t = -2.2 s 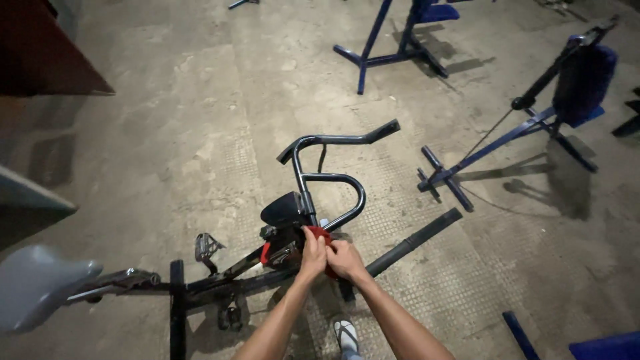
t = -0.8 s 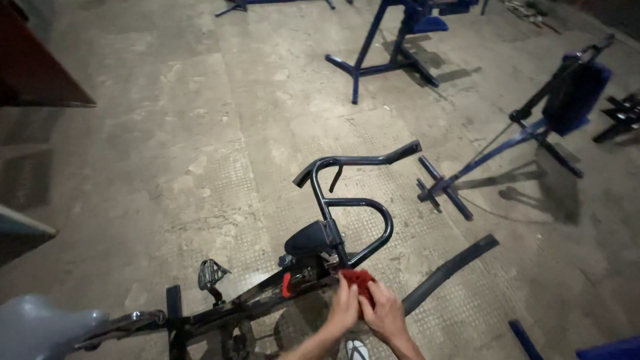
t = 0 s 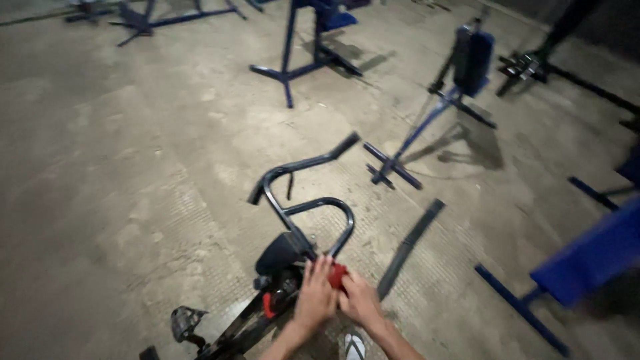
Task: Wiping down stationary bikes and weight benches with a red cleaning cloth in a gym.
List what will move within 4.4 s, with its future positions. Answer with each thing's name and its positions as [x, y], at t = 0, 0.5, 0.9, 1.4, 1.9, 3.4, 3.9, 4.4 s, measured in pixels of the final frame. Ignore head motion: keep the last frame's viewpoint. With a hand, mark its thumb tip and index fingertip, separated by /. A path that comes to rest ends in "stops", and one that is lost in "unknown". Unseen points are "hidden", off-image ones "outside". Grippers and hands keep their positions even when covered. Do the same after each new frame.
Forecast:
red cleaning cloth: [336, 274] [344, 304] [384, 277] [383, 289] [382, 268] [286, 337] outside outside
left hand: [335, 292]/[331, 267] [346, 324]/[345, 296] [382, 287]/[380, 265] [379, 307]/[377, 276] [380, 276]/[383, 261] outside/[276, 329] outside outside
right hand: [341, 289]/[341, 278] [352, 322]/[352, 315] [381, 291]/[380, 283] [387, 309]/[384, 296] [394, 280]/[394, 272] [302, 347]/[304, 344] outside outside

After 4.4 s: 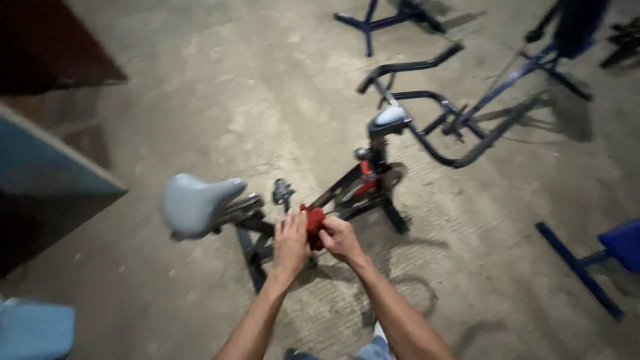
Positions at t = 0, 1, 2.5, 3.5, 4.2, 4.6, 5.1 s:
red cleaning cloth: [314, 224] [245, 222] [184, 238] [205, 238] [219, 237] [248, 218] [214, 238]
left hand: [305, 236]/[301, 211] [235, 225]/[227, 205] [177, 251]/[175, 225] [197, 248]/[208, 224] [208, 245]/[219, 222] [236, 227]/[246, 212] [203, 247]/[215, 225]
right hand: [320, 230]/[320, 225] [246, 220]/[242, 218] [187, 244]/[190, 236] [196, 249]/[204, 240] [217, 247]/[224, 240] [247, 227]/[253, 221] [211, 248]/[214, 240]

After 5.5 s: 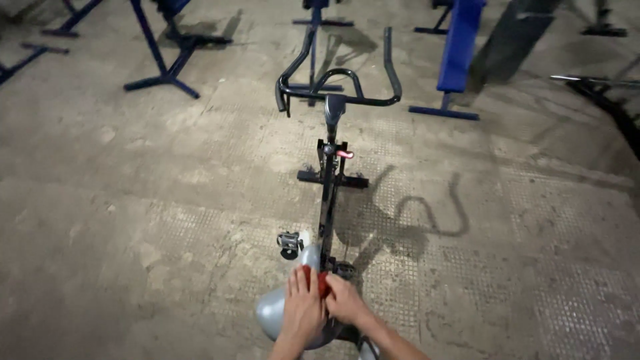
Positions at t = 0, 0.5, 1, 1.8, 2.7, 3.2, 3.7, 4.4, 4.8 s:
red cleaning cloth: [319, 280] [312, 292] [310, 296] [314, 292] [344, 227] [323, 260] [310, 282] [325, 236] [326, 229]
left hand: [322, 296]/[310, 267] [309, 309]/[300, 279] [307, 313]/[299, 282] [312, 302]/[298, 273] [345, 226]/[330, 212] [320, 273]/[308, 245] [305, 293]/[297, 261] [327, 235]/[318, 230] [324, 216]/[325, 200]
right hand: [329, 292]/[325, 281] [318, 306]/[319, 293] [313, 315]/[315, 301] [318, 299]/[321, 287] [348, 231]/[344, 220] [327, 267]/[331, 255] [313, 295]/[319, 286] [323, 234]/[332, 233] [330, 226]/[337, 227]

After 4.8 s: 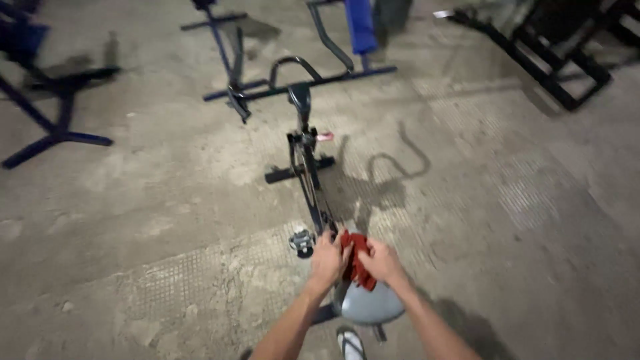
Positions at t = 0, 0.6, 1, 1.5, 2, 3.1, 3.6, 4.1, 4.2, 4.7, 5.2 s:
red cleaning cloth: [357, 257] [341, 245] [349, 260] [371, 232] [389, 242] [374, 247] [375, 255] [373, 254] [367, 258] [361, 259] [369, 264]
left hand: [351, 246]/[342, 229] [336, 240]/[342, 233] [346, 250]/[354, 243] [361, 231]/[372, 225] [394, 231]/[392, 229] [361, 244]/[373, 226] [362, 248]/[377, 232] [360, 259]/[370, 237] [359, 262]/[368, 241] [353, 261]/[360, 247] [354, 265]/[366, 252]
right hand: [360, 253]/[365, 250] [345, 254]/[351, 255] [345, 273]/[352, 275] [361, 248]/[365, 251] [386, 243]/[386, 246] [374, 263]/[380, 261] [374, 271]/[377, 270] [365, 270]/[368, 267] [366, 271]/[369, 267] [354, 263]/[360, 259] [368, 272]/[372, 269]

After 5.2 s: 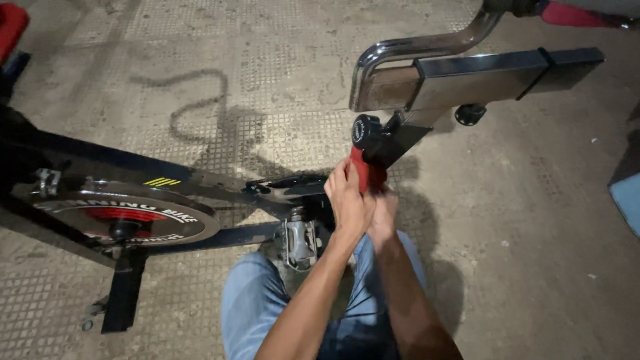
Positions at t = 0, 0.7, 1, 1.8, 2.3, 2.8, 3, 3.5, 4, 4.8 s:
red cleaning cloth: [365, 172] [373, 168] [372, 173] [323, 189] [271, 194] [183, 174] [93, 154] [46, 156] [19, 147] [181, 201]
left hand: [366, 191]/[354, 165] [378, 179]/[355, 153] [378, 187]/[360, 156] [307, 188]/[307, 181] [255, 196]/[253, 187] [162, 199]/[143, 165] [95, 192]/[64, 156] [92, 192]/[32, 169] [66, 185]/[1, 154] [205, 205]/[190, 192]
right hand: [368, 182]/[364, 175] [385, 173]/[377, 166] [380, 177]/[378, 167] [321, 201]/[319, 205] [286, 198]/[284, 204] [206, 184]/[208, 188] [127, 173]/[125, 163] [78, 161]/[90, 155] [57, 144]/[64, 137] [202, 197]/[210, 194]

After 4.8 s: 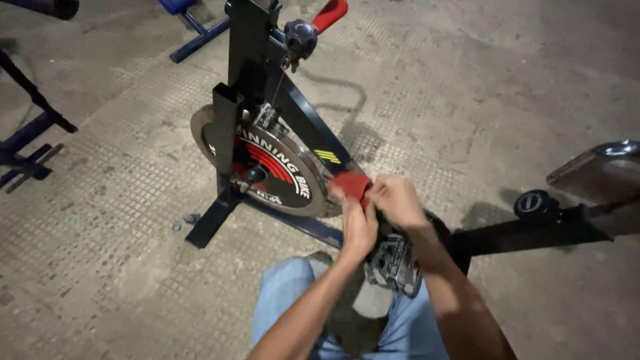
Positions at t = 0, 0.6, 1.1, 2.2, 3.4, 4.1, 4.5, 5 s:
red cleaning cloth: [350, 186] [404, 219] [440, 236] [483, 213] [505, 255] [519, 250] [503, 254] [475, 232]
left hand: [370, 198]/[360, 182] [391, 240]/[403, 222] [444, 239]/[442, 229] [488, 210]/[483, 198] [509, 264]/[489, 230] [516, 263]/[510, 258] [501, 269]/[493, 267] [461, 240]/[464, 244]
right hand: [368, 190]/[375, 190] [422, 215]/[417, 223] [425, 227]/[425, 223] [465, 249]/[457, 248] [544, 272]/[543, 262] [524, 255]/[522, 241] [502, 259]/[502, 258] [479, 231]/[487, 219]

